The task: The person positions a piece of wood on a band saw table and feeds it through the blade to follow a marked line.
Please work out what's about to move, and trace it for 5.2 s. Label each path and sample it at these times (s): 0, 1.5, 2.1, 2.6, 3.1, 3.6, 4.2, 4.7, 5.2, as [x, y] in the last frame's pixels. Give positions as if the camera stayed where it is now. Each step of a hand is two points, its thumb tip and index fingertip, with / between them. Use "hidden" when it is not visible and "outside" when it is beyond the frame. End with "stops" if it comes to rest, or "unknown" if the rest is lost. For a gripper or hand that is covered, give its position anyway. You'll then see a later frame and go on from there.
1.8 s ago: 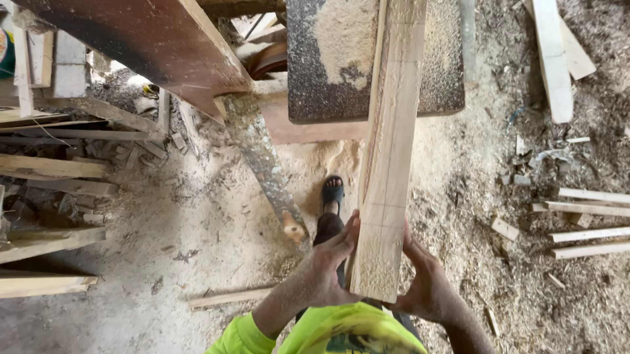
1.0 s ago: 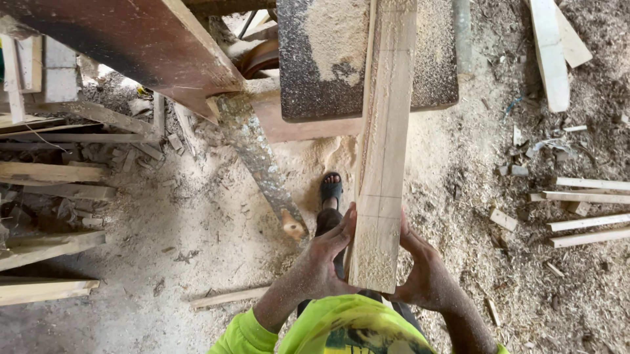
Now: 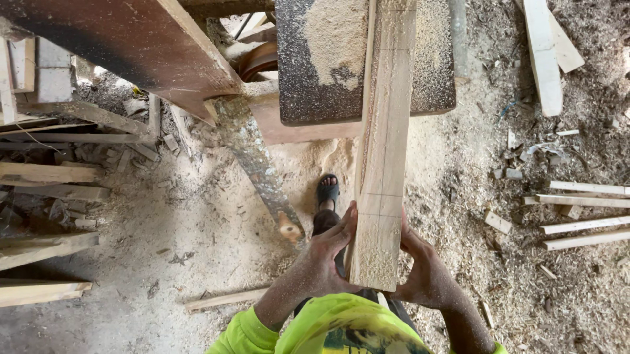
left hand: [366, 278]/[355, 207] [372, 280]/[357, 202] [370, 278]/[354, 202] [375, 281]/[359, 201] [373, 273]/[356, 198] [375, 272]/[359, 199] [380, 271]/[360, 199] stops
right hand: [371, 289]/[391, 208] [375, 284]/[388, 207] [370, 282]/[383, 208] [376, 281]/[387, 209] [378, 279]/[387, 204] [379, 278]/[389, 202] [381, 276]/[391, 202] [384, 275]/[396, 199] [383, 273]/[395, 193]

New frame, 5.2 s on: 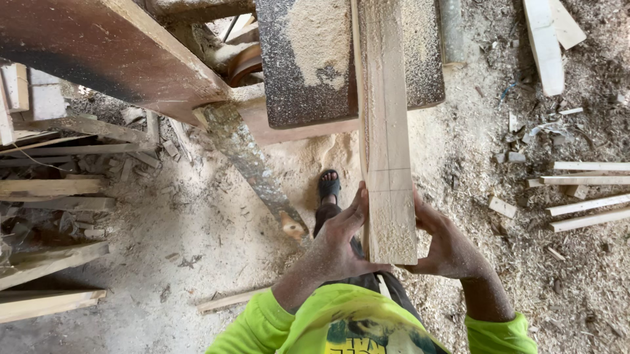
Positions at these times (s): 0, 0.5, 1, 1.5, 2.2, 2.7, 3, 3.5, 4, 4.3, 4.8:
pale wooden plank with pencil lines: [386, 130] [383, 127] [384, 125] [382, 125] [376, 118] [373, 102] [374, 111] [378, 111] [377, 113] stops
left hand: [390, 268]/[367, 188] [385, 258]/[365, 183] [383, 264]/[360, 179] [384, 258]/[359, 176] [377, 245]/[355, 170] [374, 232]/[353, 154] [376, 240]/[354, 164] [374, 239]/[355, 163] [375, 236]/[351, 159] [374, 236]/[352, 160] [374, 236]/[354, 163]
right hand: [392, 268]/[401, 183] [393, 265]/[398, 182] [393, 258]/[395, 181] [391, 256]/[389, 185] [386, 249]/[388, 169] [383, 234]/[385, 156] [404, 206]/[383, 159] [399, 188]/[381, 169] stops

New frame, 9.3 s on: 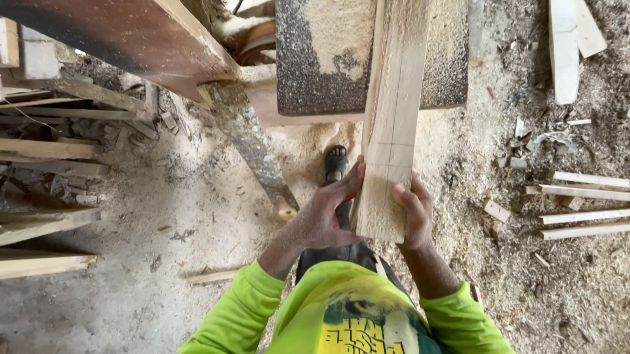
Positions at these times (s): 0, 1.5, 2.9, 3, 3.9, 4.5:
pale wooden plank with pencil lines: [392, 118] [397, 117] [397, 112] [400, 109] [372, 69] [370, 40]
left hand: [369, 236]/[361, 159] [372, 234]/[364, 155] [382, 225]/[366, 152] [382, 223]/[366, 149] [315, 249]/[299, 234] [327, 241]/[320, 235]
right hand: [399, 189]/[387, 168] [403, 185]/[392, 161] [381, 229]/[399, 156] [378, 230]/[396, 155] [359, 167]/[385, 117] [351, 149]/[383, 103]

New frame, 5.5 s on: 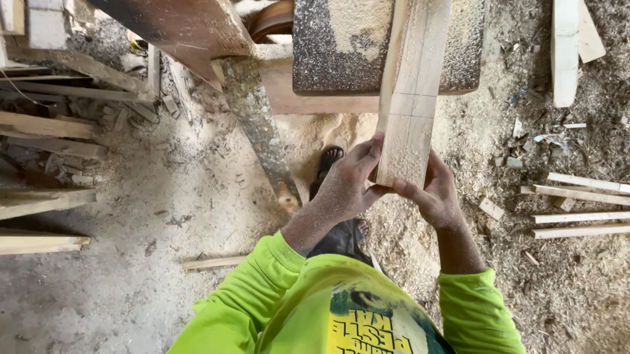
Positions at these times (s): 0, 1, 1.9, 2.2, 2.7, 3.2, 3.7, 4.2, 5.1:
pale wooden plank with pencil lines: [413, 90] [414, 96] [417, 78] [413, 80] [410, 85] [408, 88] [411, 82] [414, 86] [411, 89]
left hand: [394, 190]/[380, 129] [400, 188]/[386, 129] [396, 190]/[385, 131] [395, 190]/[386, 133] [392, 187]/[381, 126] [391, 185]/[378, 125] [381, 202]/[376, 103] [376, 201]/[381, 102] [377, 191]/[381, 103]
right hand: [396, 184]/[402, 141] [400, 181]/[405, 137] [398, 202]/[437, 121] [394, 200]/[413, 128] [392, 195]/[419, 121] [389, 194]/[413, 122] [402, 206]/[428, 109] [411, 212]/[425, 106] [409, 201]/[420, 104]

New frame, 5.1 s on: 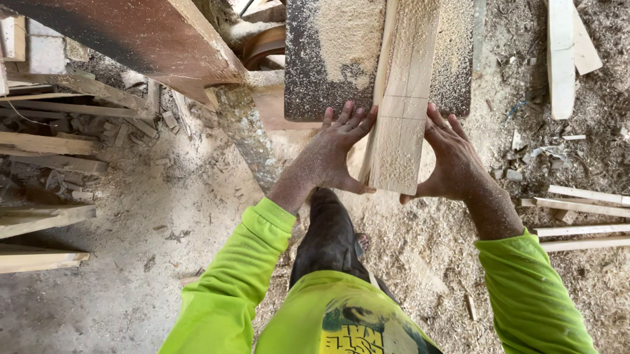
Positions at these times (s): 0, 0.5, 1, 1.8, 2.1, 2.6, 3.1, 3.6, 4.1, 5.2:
pale wooden plank with pencil lines: [404, 93] [404, 92] [404, 89] [403, 86] [404, 85] [406, 83] [401, 81] [401, 81] [401, 82] [404, 76]
left hand: [370, 197]/[374, 107] [374, 193]/[374, 106] [376, 188]/[374, 105] [378, 182]/[374, 105] [379, 181]/[374, 106] [377, 176]/[374, 107] [374, 169]/[371, 105] [374, 164]/[369, 104] [376, 160]/[368, 103] [374, 154]/[368, 107]
right hand: [402, 207]/[413, 109] [400, 202]/[415, 107] [399, 196]/[412, 110] [397, 190]/[412, 109] [396, 188]/[412, 108] [405, 188]/[413, 106] [400, 179]/[409, 109] [398, 174]/[409, 108] [399, 171]/[410, 111] [406, 162]/[412, 99]

